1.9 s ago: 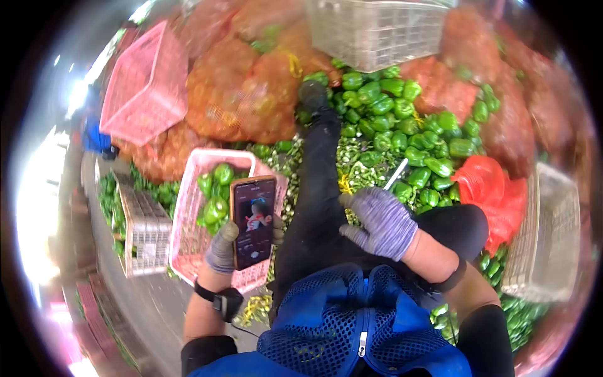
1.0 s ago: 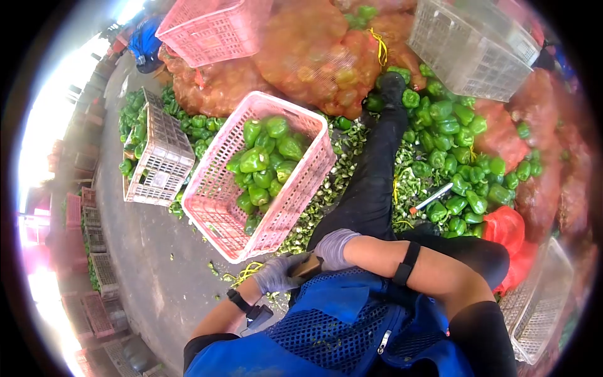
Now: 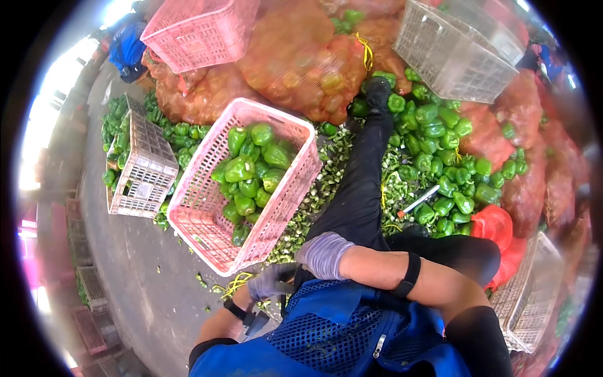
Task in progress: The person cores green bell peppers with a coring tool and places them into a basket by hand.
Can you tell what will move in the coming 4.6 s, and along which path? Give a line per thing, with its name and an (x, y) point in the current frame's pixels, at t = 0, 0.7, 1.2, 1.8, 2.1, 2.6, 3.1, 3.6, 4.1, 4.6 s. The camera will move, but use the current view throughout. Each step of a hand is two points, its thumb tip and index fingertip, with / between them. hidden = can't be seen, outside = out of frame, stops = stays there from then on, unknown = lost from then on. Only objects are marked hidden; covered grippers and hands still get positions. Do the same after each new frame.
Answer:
smartphone in orange case: (287, 275) (284, 272) (274, 273) (290, 280) (289, 271) (280, 279) (284, 280) (295, 282) hidden hidden
left hand: (297, 291)/(307, 266) (279, 271)/(294, 263) (269, 275)/(283, 262) (289, 295)/(300, 273) (289, 284)/(296, 266) (288, 269)/(295, 267) (297, 270)/(299, 255) (291, 295)/(295, 269) (311, 266)/(306, 241) (305, 273)/(310, 259)
right hand: (307, 267)/(308, 262) (327, 273)/(331, 269) (311, 256)/(314, 250) (305, 256)/(303, 252) (303, 252)/(301, 248) (306, 251)/(304, 248) (300, 254)/(298, 250) (305, 257)/(301, 252) (310, 258)/(305, 252) (315, 268)/(305, 264)

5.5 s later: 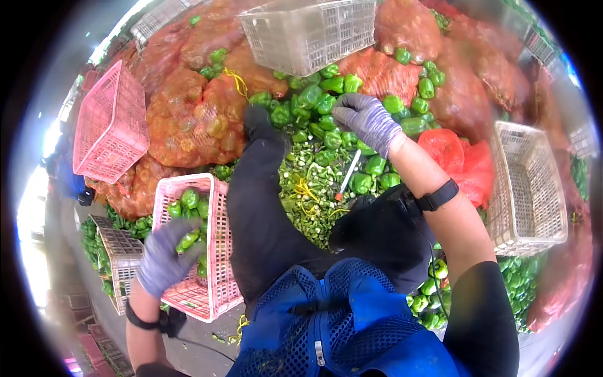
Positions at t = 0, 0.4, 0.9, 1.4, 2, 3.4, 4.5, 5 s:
metal coring tool with orange end: (349, 174) (349, 174) (349, 172) (342, 173) (326, 171) (314, 201) (328, 221) (331, 220)
green bell pepper: (325, 157) (325, 157) (325, 157) (329, 157) (302, 156) (276, 186) (285, 194) (293, 197)
left hand: (202, 248)/(198, 223) (276, 164)/(271, 149) (326, 159)/(315, 147) (330, 162)/(321, 151) (303, 150)/(300, 153) (279, 191)/(267, 166) (287, 204)/(283, 176) (293, 206)/(285, 176)
right hand: (333, 111)/(335, 116) (350, 117)/(350, 118) (347, 162)/(356, 166) (338, 164)/(346, 159) (316, 153)/(318, 156) (296, 200)/(303, 193) (296, 209)/(302, 204) (302, 207)/(305, 206)

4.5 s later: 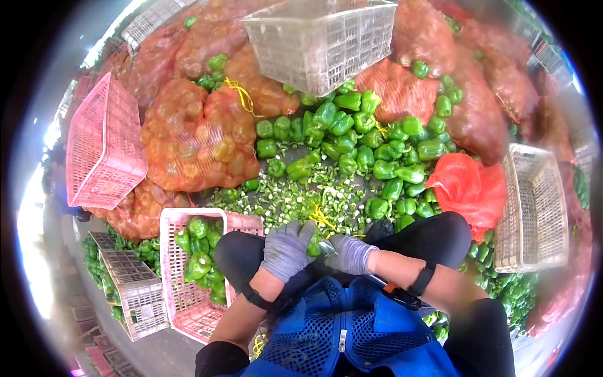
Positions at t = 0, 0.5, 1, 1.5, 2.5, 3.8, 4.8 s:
metal coring tool with orange end: (356, 267) (359, 264) (355, 270) (364, 269) (353, 239) (368, 181) (357, 232)
light green bell pepper: (300, 169) (300, 169) (300, 169) (300, 169) (300, 169) (314, 159) (314, 215)
left hand: (316, 254)/(310, 224) (321, 253)/(311, 222) (317, 253)/(306, 223) (322, 268)/(319, 229) (314, 245)/(297, 216) (320, 164)/(311, 152) (311, 225)/(306, 193)
right hand: (328, 262)/(331, 253) (332, 258)/(333, 253) (326, 261)/(328, 252) (334, 269)/(333, 258) (327, 228)/(331, 213) (355, 175)/(359, 172) (329, 231)/(338, 217)

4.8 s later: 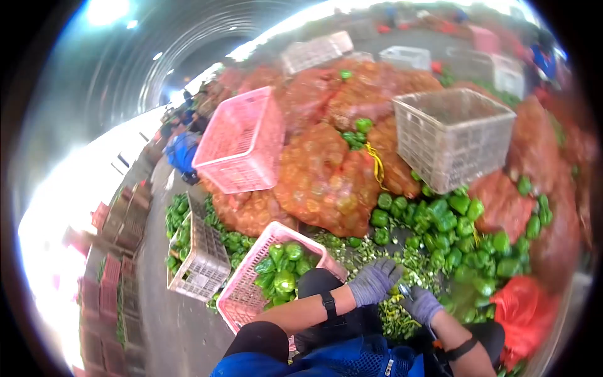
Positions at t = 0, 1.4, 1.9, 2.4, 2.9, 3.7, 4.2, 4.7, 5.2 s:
metal coring tool with orange end: (418, 312) (407, 312) (408, 323) (414, 312) (423, 313) (421, 297) (420, 296) (425, 298) (420, 293)
light green bell pepper: (395, 286) (391, 282) (402, 279) (408, 274) (421, 269) (393, 285) (299, 248) (294, 250) (311, 257)
left hand: (389, 292)/(398, 267) (372, 303)/(388, 267) (383, 298)/(398, 270) (386, 296)/(399, 261) (404, 281)/(407, 257) (381, 278)/(384, 271) (307, 260)/(289, 241) (308, 262)/(288, 247) (317, 269)/(306, 258)
right hand: (399, 302)/(410, 295) (391, 306)/(394, 300) (393, 308)/(395, 302) (399, 300)/(399, 297) (404, 290)/(403, 294) (410, 290)/(417, 279) (406, 293)/(415, 283) (415, 293)/(422, 280) (410, 289)/(416, 278)

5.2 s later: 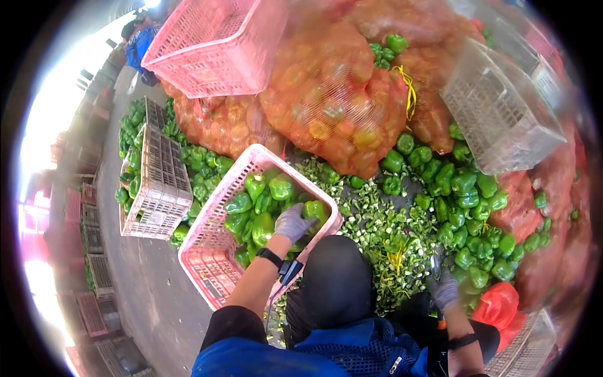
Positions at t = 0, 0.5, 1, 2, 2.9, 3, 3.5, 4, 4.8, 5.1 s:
metal coring tool with orange end: (438, 287) (441, 286) (440, 292) (472, 274) (452, 329) (449, 330) (441, 331) (440, 332) (443, 305) (444, 300)
green bell pepper: (392, 185) (392, 185) (392, 185) (464, 259) (445, 310) (442, 307) (439, 301) (424, 281) (300, 222) hidden
left hand: (315, 225)/(299, 203) (309, 229)/(311, 202) (376, 196)/(368, 172) (463, 272)/(468, 243) (436, 315)/(468, 301) (432, 312)/(464, 299) (426, 319)/(456, 286) (430, 303)/(428, 272) (321, 238)/(308, 218) (452, 210)/(450, 183)
right hand: (429, 279)/(436, 267) (432, 281)/(439, 269) (433, 284)/(440, 271) (472, 260)/(475, 256) (450, 323)/(455, 318) (448, 324)/(451, 318) (433, 328)/(440, 313) (444, 307)/(438, 306) (438, 300)/(446, 284) (440, 298)/(445, 286)

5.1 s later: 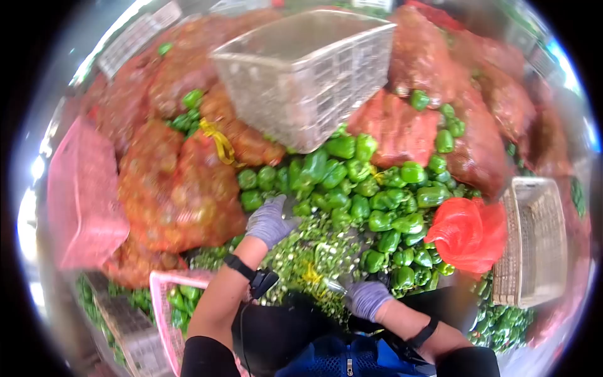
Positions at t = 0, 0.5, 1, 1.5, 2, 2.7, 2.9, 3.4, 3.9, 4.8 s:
metal coring tool with orange end: (354, 296) (368, 287) (386, 292) (390, 306) (380, 317) (373, 328) (372, 330) (374, 332) (371, 329) (376, 300)
large green bell pepper: (314, 166) (321, 176) (393, 272) (363, 325) (327, 316) (340, 319) (340, 321) (339, 307) (333, 314) (338, 305)
left hand: (293, 219)/(276, 197) (329, 190)/(318, 175) (389, 290)/(380, 244) (374, 333)/(369, 293) (334, 325)/(324, 303) (332, 318)/(349, 310) (336, 328)/(348, 309) (337, 319)/(337, 289) (332, 335)/(337, 295) (341, 315)/(330, 288)
right hand: (345, 299)/(346, 282) (363, 282)/(364, 275) (393, 256)/(384, 249) (379, 309)/(385, 285) (372, 324)/(377, 309) (365, 331)/(364, 321) (361, 334)/(360, 321) (352, 324)/(353, 312) (354, 334)/(356, 319) (367, 298)/(372, 285)

